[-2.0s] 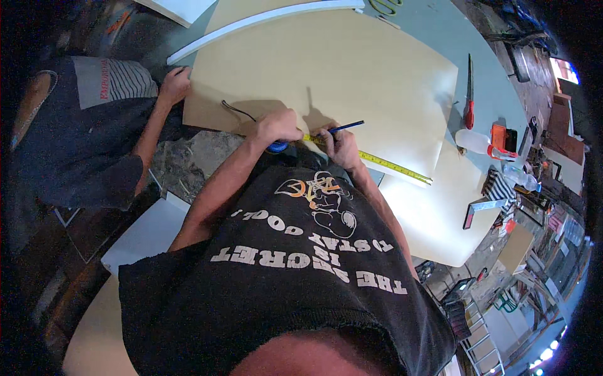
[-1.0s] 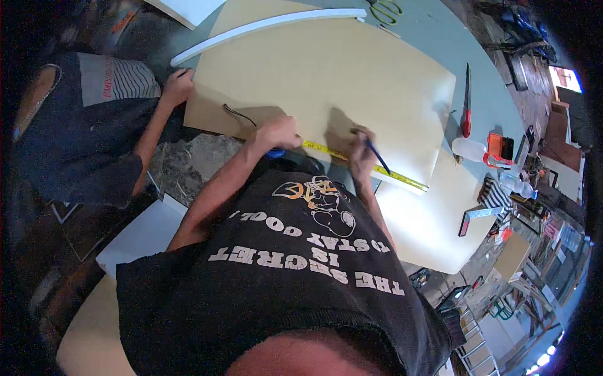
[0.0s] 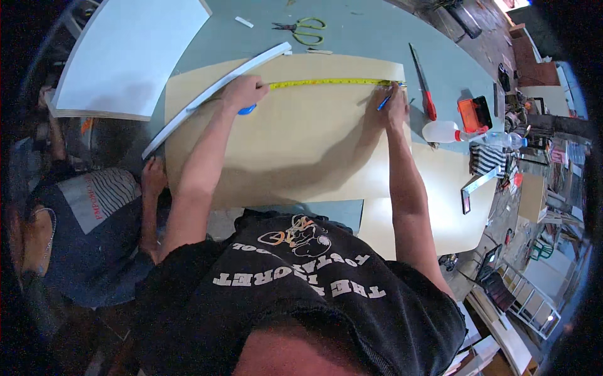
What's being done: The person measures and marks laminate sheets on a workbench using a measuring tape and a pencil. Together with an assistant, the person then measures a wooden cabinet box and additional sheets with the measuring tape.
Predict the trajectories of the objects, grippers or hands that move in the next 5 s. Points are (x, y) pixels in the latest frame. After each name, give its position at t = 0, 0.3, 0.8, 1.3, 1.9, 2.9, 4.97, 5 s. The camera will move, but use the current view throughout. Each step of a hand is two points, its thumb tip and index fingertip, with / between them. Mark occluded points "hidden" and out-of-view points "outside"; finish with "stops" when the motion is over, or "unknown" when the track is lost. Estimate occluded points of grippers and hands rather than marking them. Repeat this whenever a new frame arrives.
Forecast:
blue and yellow tape measure: (247, 108) (252, 91) (249, 85) (245, 86) (244, 87) (248, 90) stops
blue pencil: (384, 102) (385, 90) (385, 91) (386, 78) (397, 82) (403, 81) (405, 86) (406, 86)
left hand: (263, 89)/(253, 93) (272, 70)/(263, 72) (263, 67)/(255, 68) (263, 69)/(253, 69) (263, 68)/(254, 66) (264, 73)/(252, 74) (268, 76)/(252, 75) (269, 76)/(253, 75)
right hand: (385, 90)/(388, 83) (391, 79)/(394, 74) (386, 75)/(390, 69) (382, 68)/(391, 61) (397, 72)/(403, 69) (400, 69)/(404, 67) (402, 77)/(406, 74) (403, 76)/(407, 74)

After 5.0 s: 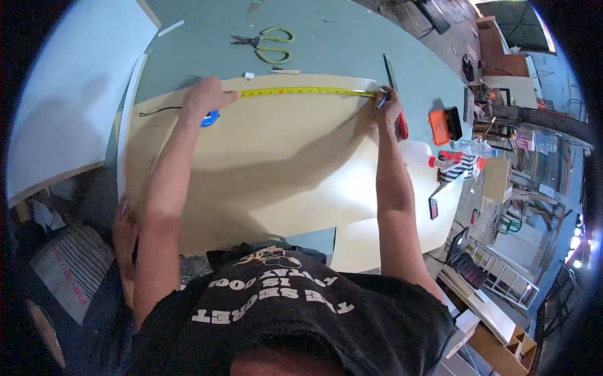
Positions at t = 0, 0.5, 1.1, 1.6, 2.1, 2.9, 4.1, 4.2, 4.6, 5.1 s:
blue and yellow tape measure: (210, 118) (213, 117) (212, 119) (213, 117) (201, 122) (130, 166) (119, 169) (118, 169) (113, 170) (118, 163)
left hand: (235, 99)/(217, 96) (237, 95)/(216, 95) (242, 93)/(225, 89) (237, 95)/(217, 95) (226, 100)/(209, 99) (149, 142)/(139, 149) (118, 144)/(113, 149) (118, 146)/(115, 147) (114, 145)/(112, 147) (113, 145)/(111, 147)

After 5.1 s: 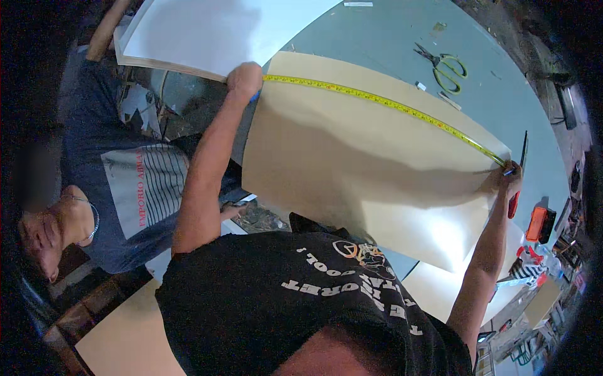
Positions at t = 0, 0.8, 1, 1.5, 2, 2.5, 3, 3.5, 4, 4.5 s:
blue and yellow tape measure: (254, 95) (257, 94) (257, 92) (254, 95) (256, 97) (275, 206) (343, 246) (436, 296) (458, 284) hidden
blue pencil: (509, 172) (509, 175) (509, 175) (506, 173) (500, 176) (461, 227) (397, 264) (432, 266) (449, 279) hidden
left hand: (255, 77)/(251, 78) (256, 71)/(255, 72) (255, 72)/(255, 71) (254, 69)/(252, 70) (252, 73)/(245, 73) (289, 176)/(293, 161) (358, 219)/(360, 211) (416, 318)/(442, 300) outside outside
right hand: (506, 158)/(509, 159) (506, 163)/(509, 165) (506, 165)/(508, 166) (503, 165)/(506, 166) (502, 169)/(503, 167) (470, 207)/(470, 206) (390, 253)/(396, 241) (436, 255)/(434, 241) (453, 269)/(464, 276) (441, 199)/(460, 191)

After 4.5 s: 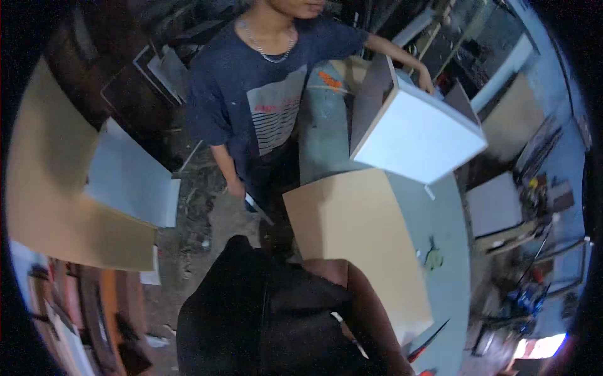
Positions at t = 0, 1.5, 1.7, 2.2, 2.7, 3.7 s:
long white strip: (257, 209) (192, 198) (191, 191) (182, 212) (180, 224) (269, 257)
left hand: outside (239, 199)/(234, 193) (229, 190)/(225, 183) (205, 214)/(200, 210) (229, 240)/(230, 229) (342, 244)/(351, 251)
right hand: (377, 320)/(392, 323) (348, 186)/(361, 178) (348, 186)/(362, 179) (349, 194)/(361, 188) (357, 227)/(367, 221) (303, 366)/outside

